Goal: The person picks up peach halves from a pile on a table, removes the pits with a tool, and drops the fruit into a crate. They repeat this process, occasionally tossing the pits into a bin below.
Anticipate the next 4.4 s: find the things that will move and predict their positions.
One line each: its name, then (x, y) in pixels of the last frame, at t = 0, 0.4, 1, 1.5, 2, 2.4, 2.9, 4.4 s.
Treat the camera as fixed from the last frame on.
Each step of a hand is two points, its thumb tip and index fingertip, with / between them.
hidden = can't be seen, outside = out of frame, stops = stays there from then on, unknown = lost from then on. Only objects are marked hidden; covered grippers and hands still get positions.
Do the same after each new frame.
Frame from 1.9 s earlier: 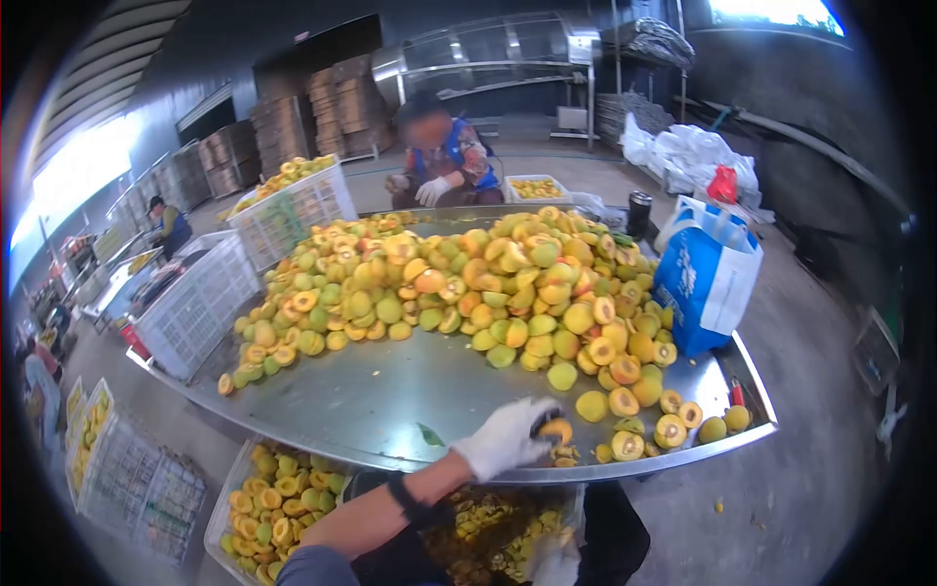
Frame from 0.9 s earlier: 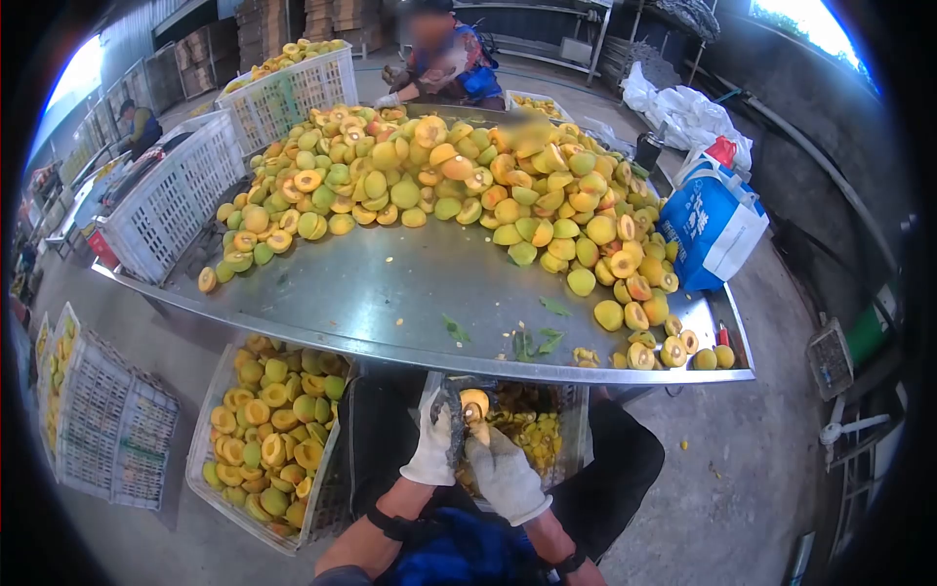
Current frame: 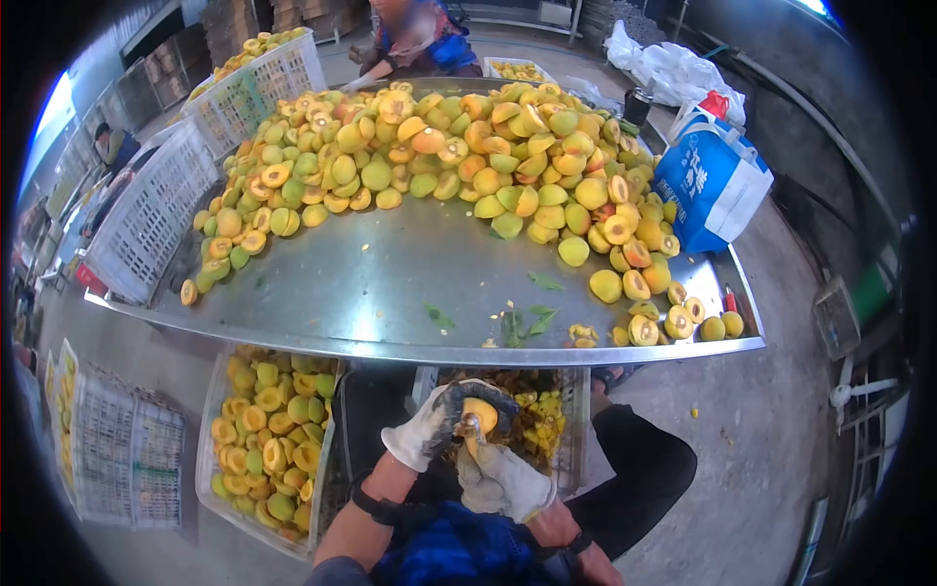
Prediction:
yellow peach half: (479, 415) (490, 417) (430, 401) (221, 430) stops
green-skinned peach half: (489, 207) (489, 207) (489, 207) (489, 207) (489, 207) (489, 207) (490, 217) (517, 383)
small metal pitting tool: (471, 437) (477, 441) (498, 454) (496, 450) (495, 444) (495, 440) (507, 432) (520, 411)
left hand: (473, 402)/(496, 396) (482, 406)/(505, 399) (375, 369)/(433, 367) (229, 451)/(215, 442) (229, 435)/(226, 426) (472, 226)/(472, 199) (500, 234)/(490, 201) (522, 368)/(523, 367)
right hand: (483, 446)/(471, 474) (485, 446)/(475, 476) (488, 479)/(490, 475) (492, 452)/(494, 465) (479, 458)/(484, 459) (492, 446)/(498, 448) (505, 437)/(504, 436) (517, 425)/(519, 420)

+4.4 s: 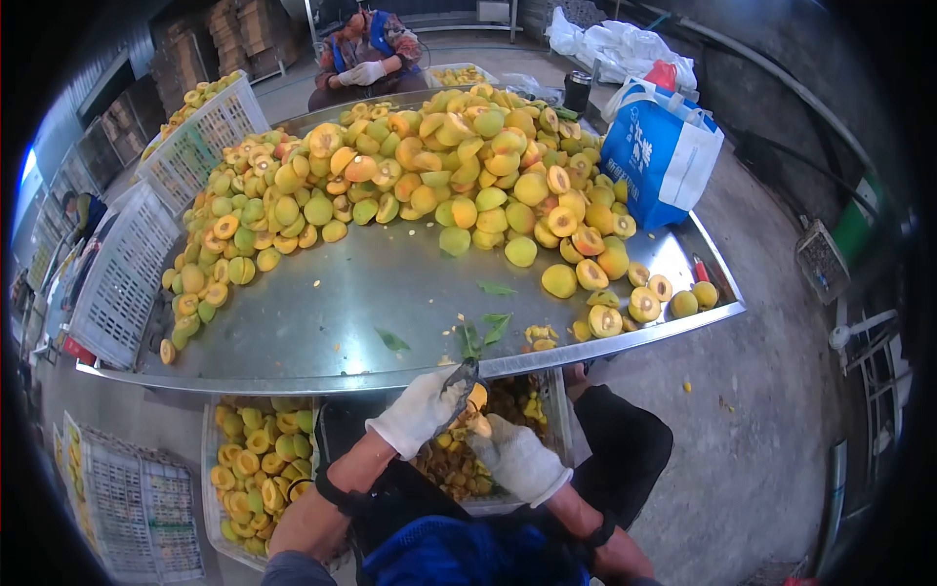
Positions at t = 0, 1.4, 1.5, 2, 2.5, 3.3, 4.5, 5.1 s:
green-skinned peach half: (474, 397) (480, 416) (482, 415) (482, 420) (369, 425) hidden hidden hidden
small metal pitting tool: (479, 425) (474, 444) (476, 442) (475, 447) hidden hidden hidden hidden
bunch of peach halves: (348, 158) (348, 158) (348, 158) (348, 158) (348, 158) (348, 158) (351, 146) (468, 116)
left hand: (467, 384)/(474, 382) (488, 418)/(500, 400) (489, 417)/(502, 401) (462, 405)/(491, 403) (320, 396)/(364, 392) (223, 513)/(210, 501) (372, 128)/(352, 108) (491, 107)/(477, 94)
right hand: (476, 440)/(480, 433) (475, 456)/(470, 478) (482, 451)/(476, 479) (477, 462)/(472, 488) (490, 450)/(486, 468) (473, 477)/(478, 459) (471, 460)/(475, 459) (479, 445)/(480, 446)

